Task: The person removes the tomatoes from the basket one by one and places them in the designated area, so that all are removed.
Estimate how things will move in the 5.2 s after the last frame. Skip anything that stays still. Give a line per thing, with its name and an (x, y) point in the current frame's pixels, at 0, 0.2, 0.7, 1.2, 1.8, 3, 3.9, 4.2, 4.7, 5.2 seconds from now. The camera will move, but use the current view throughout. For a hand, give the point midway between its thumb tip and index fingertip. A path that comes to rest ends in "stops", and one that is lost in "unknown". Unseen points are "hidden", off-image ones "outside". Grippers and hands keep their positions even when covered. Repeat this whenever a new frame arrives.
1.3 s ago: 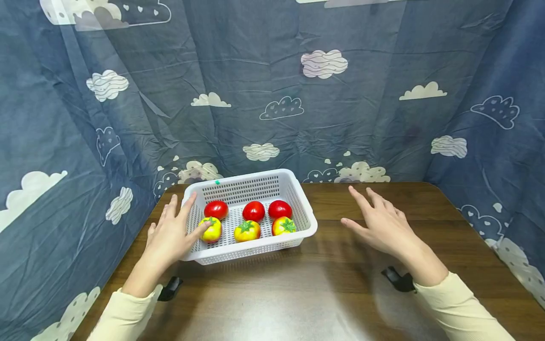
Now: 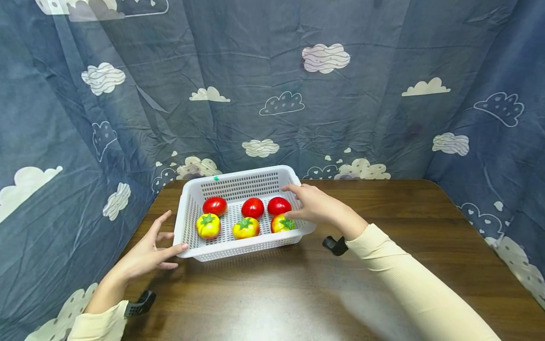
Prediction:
yellow and red tomato: (283, 224) (283, 224) (283, 224) (283, 224) (279, 224) (275, 223) (275, 207) (283, 199) (297, 188) (311, 183)
right hand: (291, 203) (285, 206) (281, 214) (281, 218) (283, 225) (279, 223) (280, 202) (286, 196) (301, 184) (315, 178)

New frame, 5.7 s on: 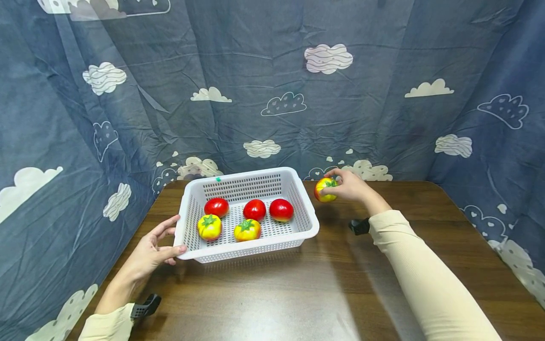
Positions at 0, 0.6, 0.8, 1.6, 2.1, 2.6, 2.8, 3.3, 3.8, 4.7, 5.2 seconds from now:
yellow and red tomato: (326, 190) (332, 199) (333, 202) (333, 203) stops
right hand: (329, 185) (335, 194) (335, 196) (337, 197) (338, 191) (326, 177) (315, 177) (293, 185) (281, 197) (281, 210) (282, 216)

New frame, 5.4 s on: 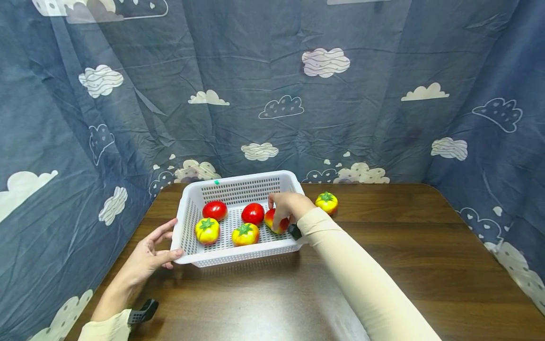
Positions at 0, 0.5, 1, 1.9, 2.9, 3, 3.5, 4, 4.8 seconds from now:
yellow and red tomato: (276, 221) (276, 222) (272, 219) (272, 206) (285, 193) (289, 193) (299, 191) (312, 190) (333, 189)
right hand: (281, 220) (279, 220) (275, 219) (279, 203) (294, 192) (296, 192) (305, 189) (321, 189) (341, 188)

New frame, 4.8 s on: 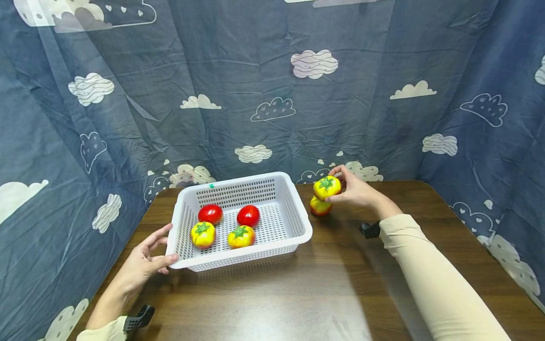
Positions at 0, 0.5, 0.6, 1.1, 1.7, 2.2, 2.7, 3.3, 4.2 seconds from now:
yellow and red tomato: (327, 189) (342, 190) (345, 192) (350, 201) (348, 211) stops
right hand: (335, 188) (349, 190) (352, 191) (357, 200) (357, 210) (355, 210) (355, 209) (357, 199) (325, 182)

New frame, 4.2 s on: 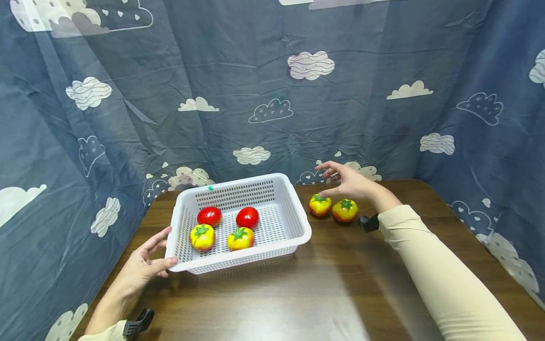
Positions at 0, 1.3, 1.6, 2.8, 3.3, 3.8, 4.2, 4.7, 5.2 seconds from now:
right hand: (324, 182) (269, 210) (263, 214) (247, 233) (249, 237) (253, 240) (251, 238) (252, 240) (248, 237)

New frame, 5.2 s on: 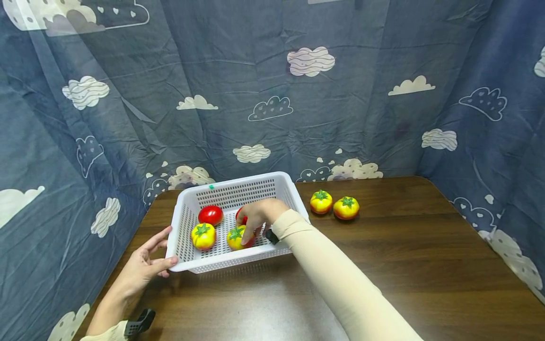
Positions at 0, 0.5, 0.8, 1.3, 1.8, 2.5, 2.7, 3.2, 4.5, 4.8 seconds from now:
yellow and red tomato: (239, 238) (238, 228) (238, 222) (249, 213) (261, 203) (278, 196) (283, 194) (300, 190) (364, 191) (373, 197)
right hand: (249, 236) (248, 226) (249, 220) (260, 211) (271, 202) (288, 194) (293, 192) (310, 188) (372, 188) (382, 194)

